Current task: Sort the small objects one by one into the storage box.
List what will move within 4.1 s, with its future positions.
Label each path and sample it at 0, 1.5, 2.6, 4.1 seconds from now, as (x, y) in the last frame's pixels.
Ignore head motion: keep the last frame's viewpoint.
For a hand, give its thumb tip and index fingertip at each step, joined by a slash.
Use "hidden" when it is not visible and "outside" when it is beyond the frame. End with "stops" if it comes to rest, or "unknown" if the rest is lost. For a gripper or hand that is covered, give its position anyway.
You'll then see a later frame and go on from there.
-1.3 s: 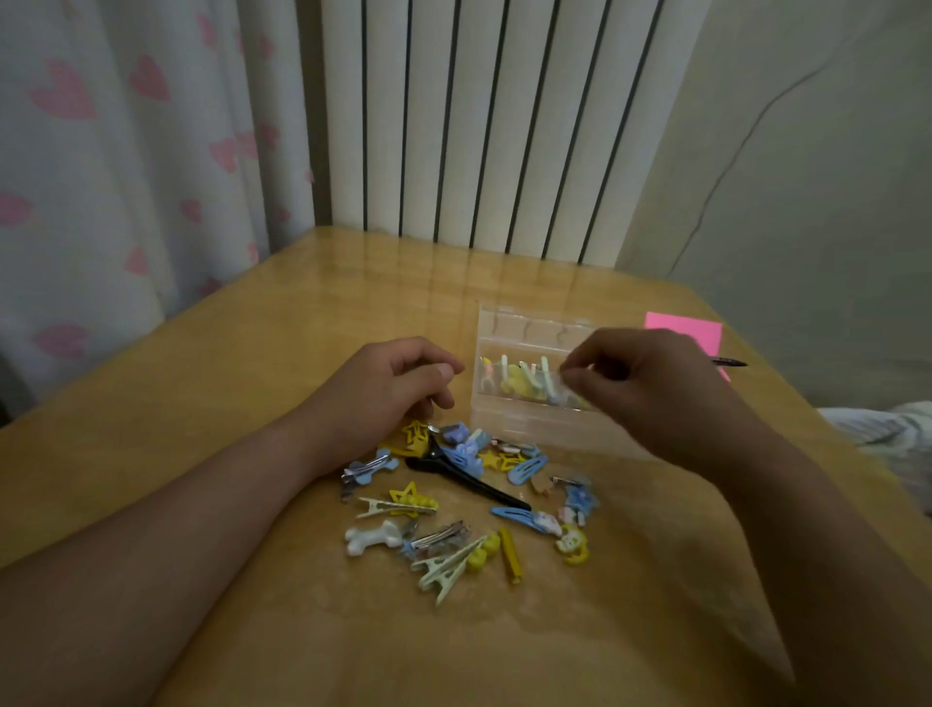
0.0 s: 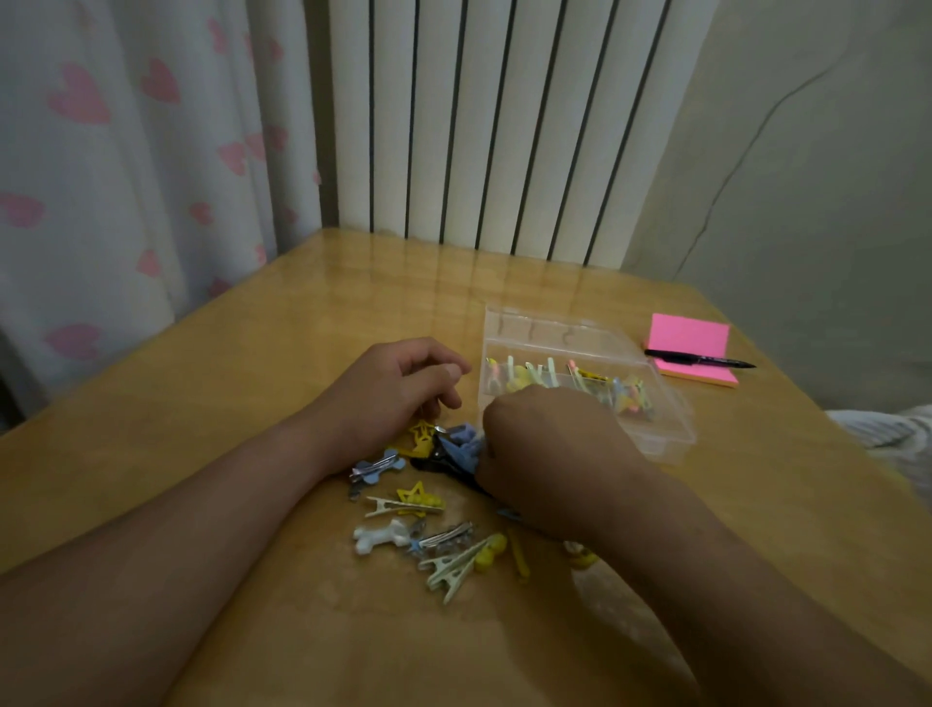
right hand: (487, 444)/(520, 445) (542, 447)/(541, 450) (638, 359)/(637, 353) (530, 443)/(511, 435)

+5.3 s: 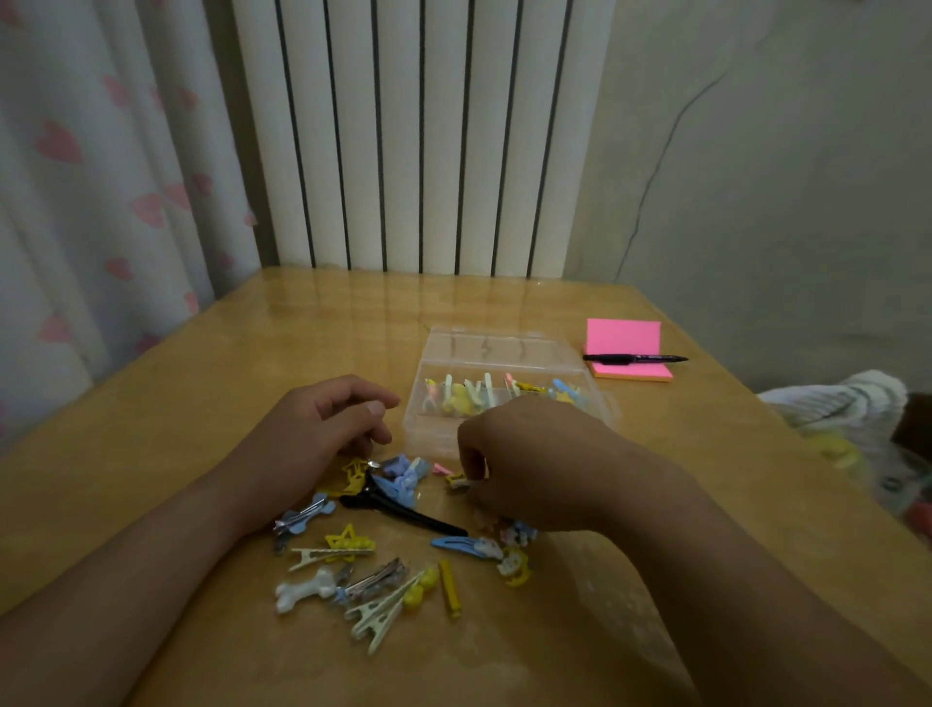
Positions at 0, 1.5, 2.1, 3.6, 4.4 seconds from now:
metal clip with pale blue decoration: (457, 480) (421, 436) stops
right hand: (474, 479)/(473, 471) (473, 478)/(474, 482) (498, 514)/(483, 490) (447, 412)/(449, 415) (507, 514)/(502, 498)

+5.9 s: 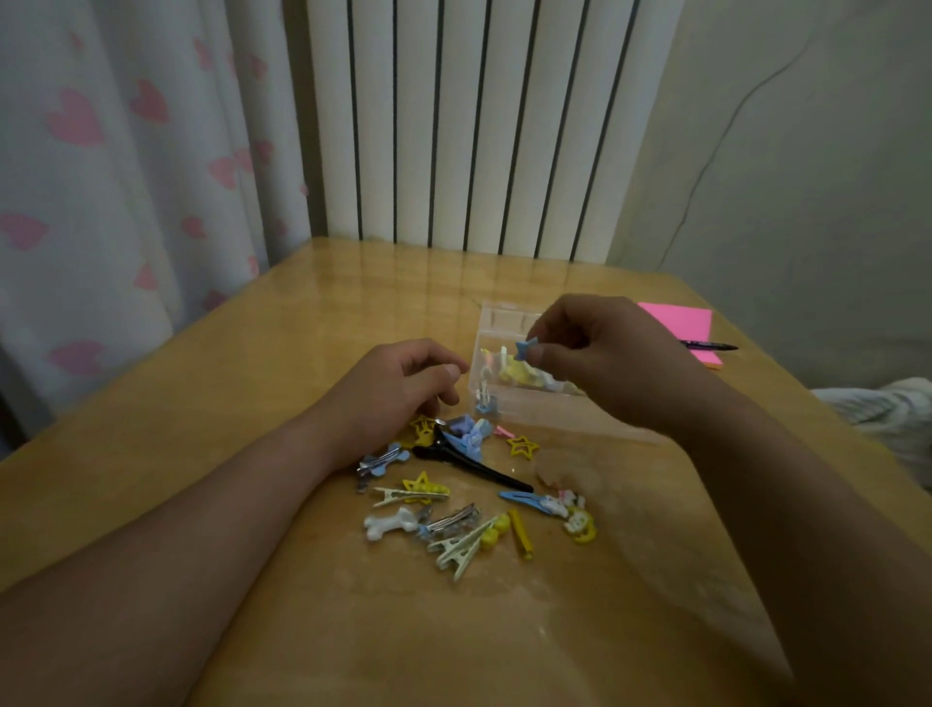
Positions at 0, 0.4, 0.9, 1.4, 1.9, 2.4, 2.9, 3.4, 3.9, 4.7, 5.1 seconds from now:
blue flower-shaped clip: (526, 350) (510, 370) (493, 391) (493, 391) (493, 391) (493, 391) (493, 391) (493, 391) (493, 391) hidden hidden
small tan hair clip: (549, 483) (549, 483) (549, 483) (544, 479) (522, 354) (504, 383) hidden hidden hidden hidden hidden
blue snap clip with white charm: (533, 501) (533, 501) (533, 501) (533, 501) (533, 501) (533, 501) (533, 501) (524, 499) (537, 359) (486, 388) (486, 388)
right hand: (523, 349)/(530, 347) (499, 377)/(507, 380) (532, 353)/(527, 363) (541, 478)/(540, 469) (520, 348)/(530, 348) (500, 380)/(511, 389) (538, 355)/(536, 366) (530, 516)/(545, 495) (546, 362)/(538, 373) (515, 361)/(524, 370) (549, 451)/(554, 451)

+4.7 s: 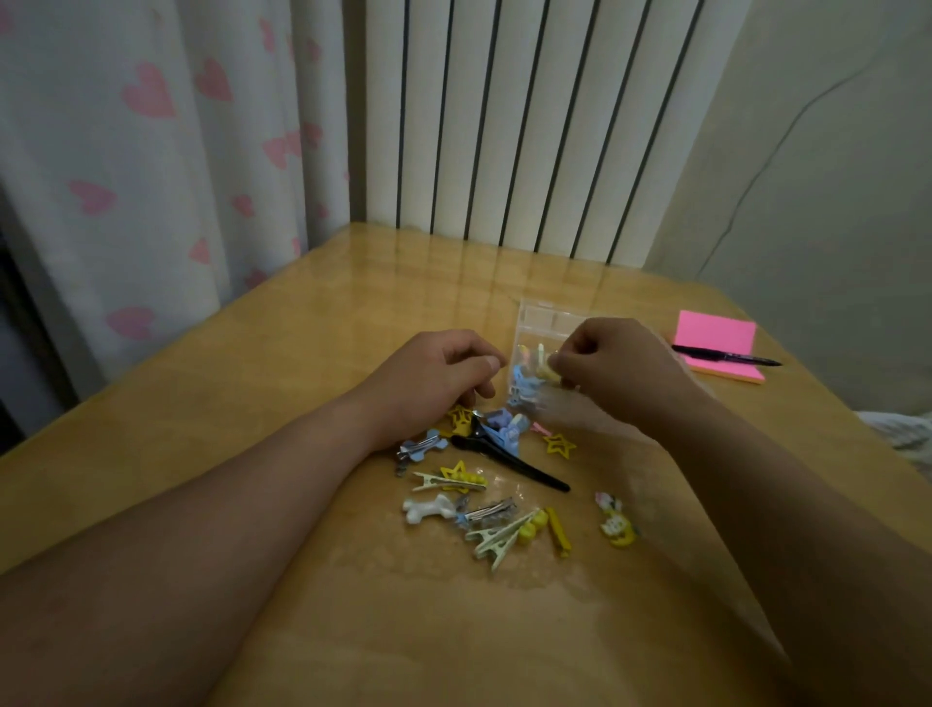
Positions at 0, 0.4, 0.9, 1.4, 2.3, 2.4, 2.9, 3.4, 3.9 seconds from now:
small white charm clip: (607, 501) (607, 501) (600, 428) (593, 365) (559, 390) stops
yellow moon charm clip: (619, 529) (619, 529) (619, 529) (619, 529) (619, 529) (619, 529) (611, 526) (599, 358) (562, 402)
right hand: (555, 358)/(563, 368) (589, 451)/(594, 451) (587, 496)/(605, 486) (596, 361)/(596, 361) (597, 350)/(591, 349) (598, 371)/(595, 370) (608, 549)/(595, 511) (607, 347)/(600, 347) (580, 378)/(574, 388)

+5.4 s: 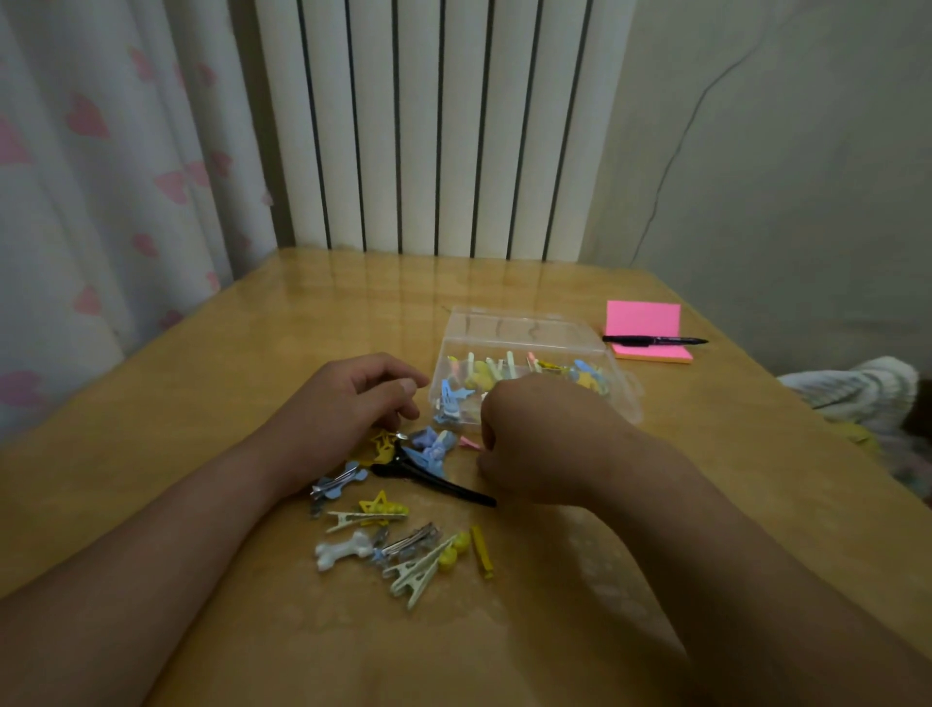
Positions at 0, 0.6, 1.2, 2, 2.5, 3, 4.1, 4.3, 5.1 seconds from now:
cream alligator clip with yellow beads: (435, 566) (435, 566) (435, 566) (435, 566) (435, 566) (435, 566) (428, 558) (432, 548) (527, 384)
right hand: (490, 451)/(507, 449) (493, 469)/(528, 467) (484, 468)/(516, 454) (515, 362)/(513, 361) (516, 374)/(511, 379) (496, 356)/(490, 359) (454, 551)/(450, 535) (463, 529)/(453, 524) (534, 375)/(540, 369)

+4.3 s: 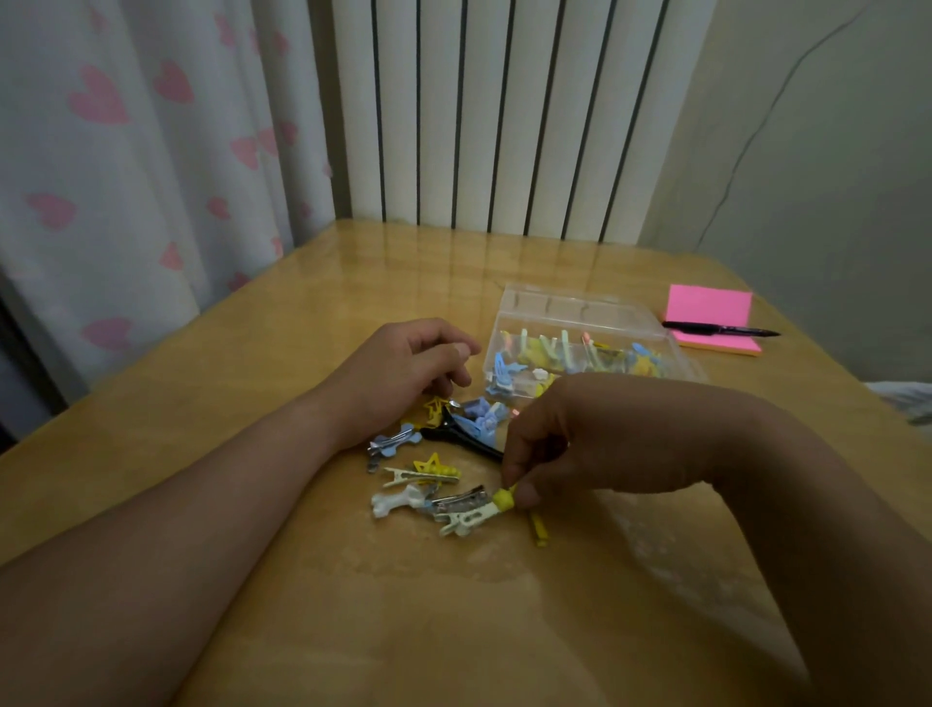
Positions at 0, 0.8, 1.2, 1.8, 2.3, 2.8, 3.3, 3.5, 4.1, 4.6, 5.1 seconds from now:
cream alligator clip with yellow beads: (484, 512) (584, 362) (554, 368) (554, 375) stops
cream alligator clip with yellow beads: (422, 475) (422, 475) (422, 475) (422, 475) (416, 473) (449, 416) (571, 352) (570, 351) (567, 374) (567, 379) (566, 385)
right hand: (516, 496)/(506, 491) (592, 354)/(599, 348) (562, 348)/(567, 371) (512, 369)/(512, 366) (448, 467)/(420, 452) (469, 437)/(472, 422) (581, 360)/(589, 358) (576, 365)/(583, 365) (574, 354)/(572, 370) (500, 376)/(488, 374) (442, 471)/(441, 455)

